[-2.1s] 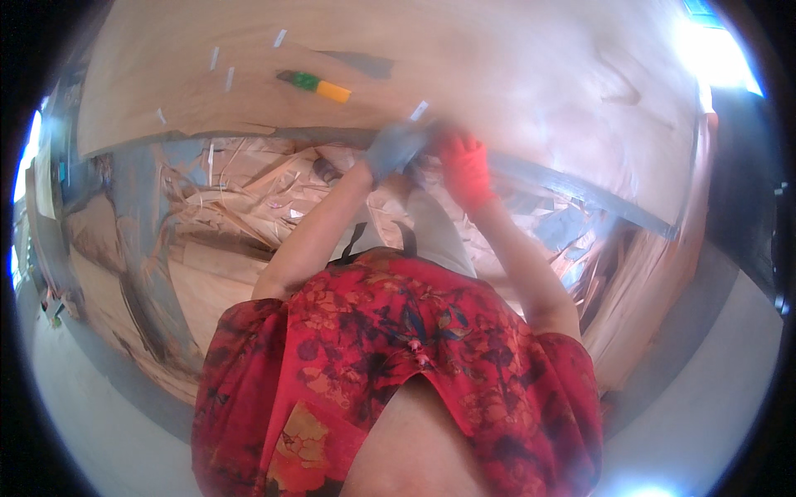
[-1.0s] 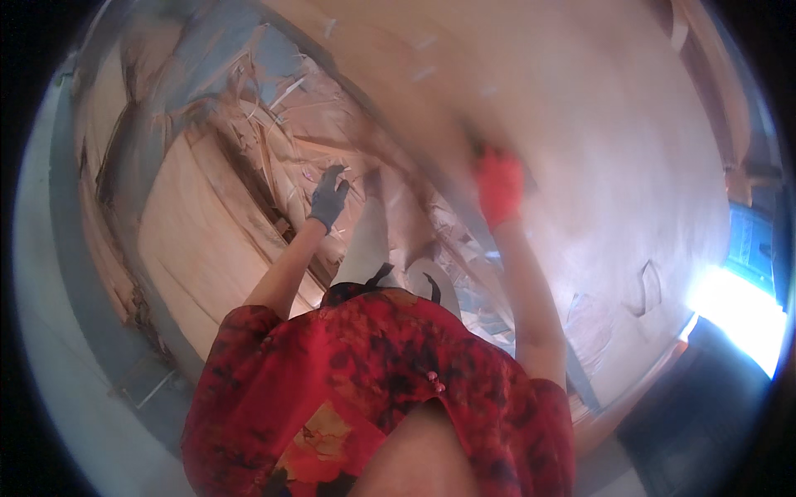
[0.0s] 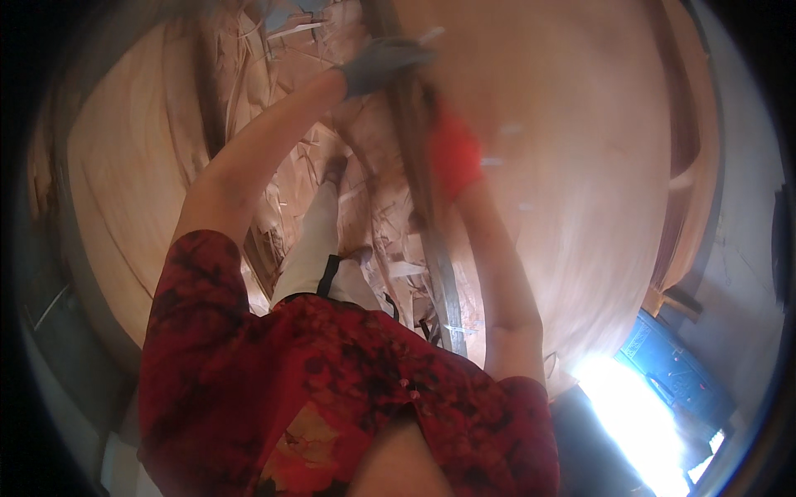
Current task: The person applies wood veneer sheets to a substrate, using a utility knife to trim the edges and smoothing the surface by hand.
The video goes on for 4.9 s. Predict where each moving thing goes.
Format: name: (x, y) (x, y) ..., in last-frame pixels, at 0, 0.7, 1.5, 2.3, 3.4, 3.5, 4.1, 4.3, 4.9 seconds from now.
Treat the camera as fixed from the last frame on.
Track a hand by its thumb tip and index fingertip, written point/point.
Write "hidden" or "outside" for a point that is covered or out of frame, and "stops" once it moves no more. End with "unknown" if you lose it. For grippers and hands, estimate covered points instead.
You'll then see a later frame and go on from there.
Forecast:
green and yellow utility knife: (432, 107) (437, 142) (453, 283) (449, 316) (522, 358) (526, 360) (556, 370) (588, 397) (611, 420)
thin wood veneer piece: hidden hidden hidden hidden hidden hidden (543, 359) (574, 381) (573, 359)
left hand: (400, 62)/(434, 56) (423, 87)/(433, 71) (424, 96)/(430, 72) (405, 203)/(434, 194) (248, 163)/(253, 151) (248, 165)/(252, 153) (362, 195)/(362, 185) (453, 215)/(464, 203) (570, 318)/(595, 303)
right hand: (434, 122)/(435, 96) (438, 164)/(443, 138) (452, 302)/(461, 275) (437, 335)/(454, 319) (522, 356)/(538, 355) (525, 361)/(541, 359) (552, 370)/(554, 370) (589, 396)/(589, 389) (616, 417)/(621, 405)

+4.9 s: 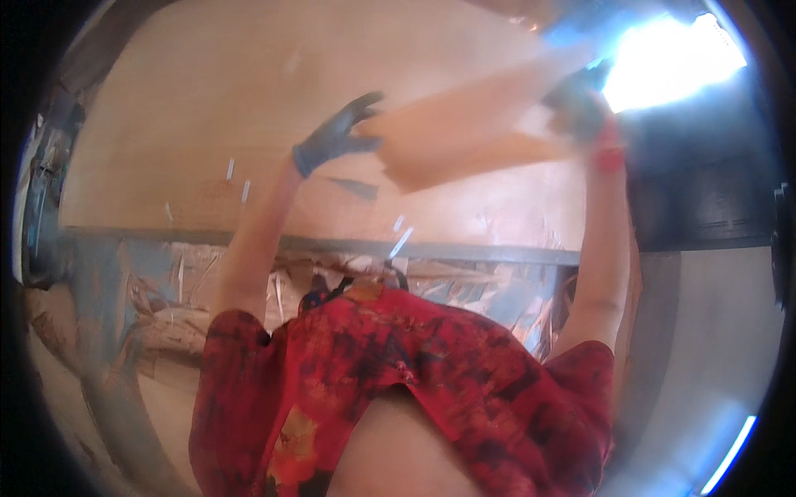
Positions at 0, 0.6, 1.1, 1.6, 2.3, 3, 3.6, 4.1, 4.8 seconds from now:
green and yellow utility knife: (582, 89) (524, 89) (437, 161) (438, 165) (431, 189) (314, 178) (335, 194) (395, 198) (332, 153)
thin wood veneer piece: (473, 130) (374, 114) (357, 141) (349, 149) (348, 165) (342, 160) stops
left hand: (378, 136)/(381, 100) (293, 36)/(299, 14) (284, 165)/(298, 153) (282, 167)/(292, 154) (310, 181)/(307, 159) (303, 180)/(296, 157) (313, 176)/(294, 155) stops
right hand: (579, 80)/(567, 71) (522, 91)/(504, 67) (432, 168)/(426, 158) (433, 178)/(427, 164) (428, 200)/(426, 190) (321, 193)/(315, 176) (355, 215)/(337, 193) (409, 208)/(384, 199) (350, 161)/(328, 159)

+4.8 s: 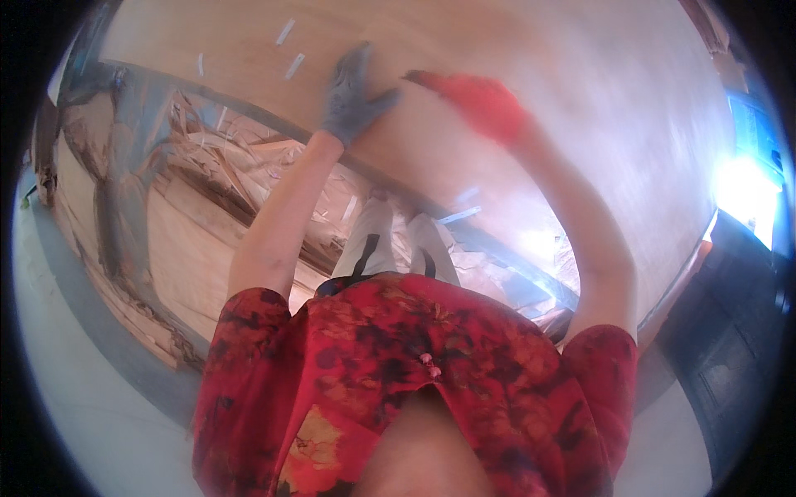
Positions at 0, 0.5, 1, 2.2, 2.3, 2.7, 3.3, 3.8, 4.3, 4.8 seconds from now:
green and yellow utility knife: (427, 81) (393, 75) (492, 143) (441, 106) (432, 115) (446, 131) stops
thin wood veneer piece: (442, 72) (442, 72) (442, 72) (442, 72) (442, 72) (466, 22) (525, 53) (556, 307) (570, 359) hidden
left hand: (396, 92)/(369, 49) (400, 94)/(375, 53) (408, 97)/(388, 56) (405, 94)/(380, 50) (404, 95)/(378, 51) (404, 94)/(380, 52) (319, 151)/(294, 115) (385, 173)/(394, 148) (414, 146)/(434, 122) (400, 138)/(428, 114)
right hand: (450, 96)/(420, 78) (424, 85)/(389, 72) (504, 169)/(487, 133) (437, 142)/(451, 102) (441, 133)/(452, 94) (494, 36)/(508, 1) (565, 115)/(598, 75) (607, 336)/(621, 321) (565, 365)/(567, 351) (551, 285)/(581, 278)

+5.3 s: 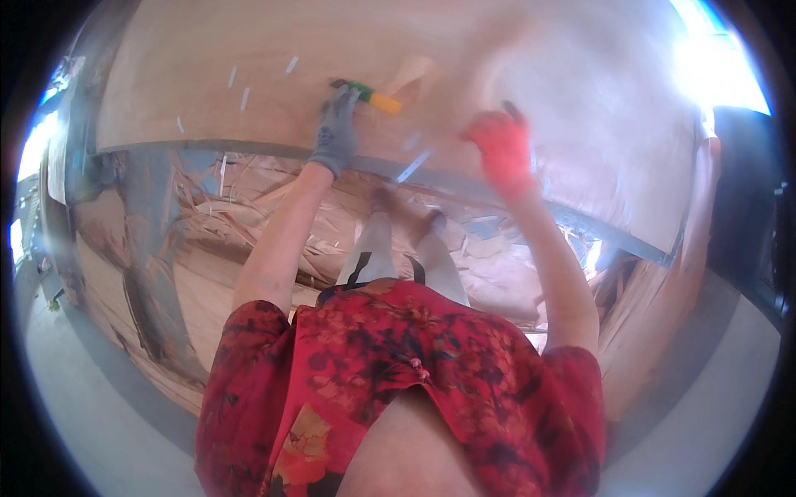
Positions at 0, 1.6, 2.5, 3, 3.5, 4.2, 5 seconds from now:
green and yellow utility knife: (368, 96) (368, 96) (368, 96) (368, 96) (368, 96) (340, 83) (326, 88)
long white tape strip: (413, 166) (397, 190) (399, 151) (403, 136) (396, 134) (311, 98) (283, 110)
left hand: (345, 123)/(354, 89) (398, 186)/(406, 188) (389, 155)/(393, 164) (400, 143)/(402, 150) (391, 147)/(392, 153) (312, 84)/(318, 87) (287, 119)/(292, 121)
right hand: (480, 139)/(467, 134) (397, 241)/(387, 241) (420, 165)/(431, 135) (422, 122)/(440, 88) (421, 150)/(416, 125) (348, 84)/(338, 60) (336, 96)/(325, 88)

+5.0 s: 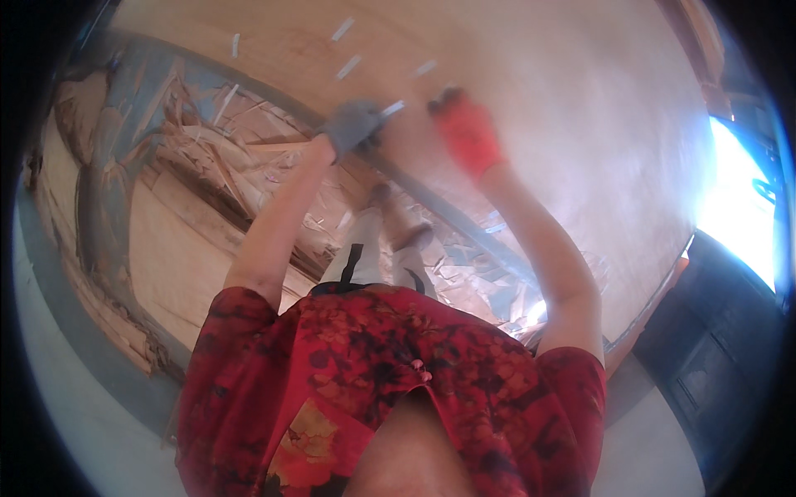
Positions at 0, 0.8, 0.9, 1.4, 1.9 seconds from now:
green and yellow utility knife: (439, 109) (486, 153) (486, 153) (479, 138) (543, 154)
long white tape strip: (389, 112) (380, 132) (371, 130) (390, 148) (470, 142)
left hand: (384, 120)/(384, 123) (379, 136)/(377, 145) (372, 134)/(367, 144) (390, 156)/(390, 163) (463, 155)/(463, 158)
right hand: (450, 128)/(439, 109) (412, 147)/(393, 123) (415, 147)/(397, 122) (485, 160)/(491, 134) (511, 162)/(540, 129)

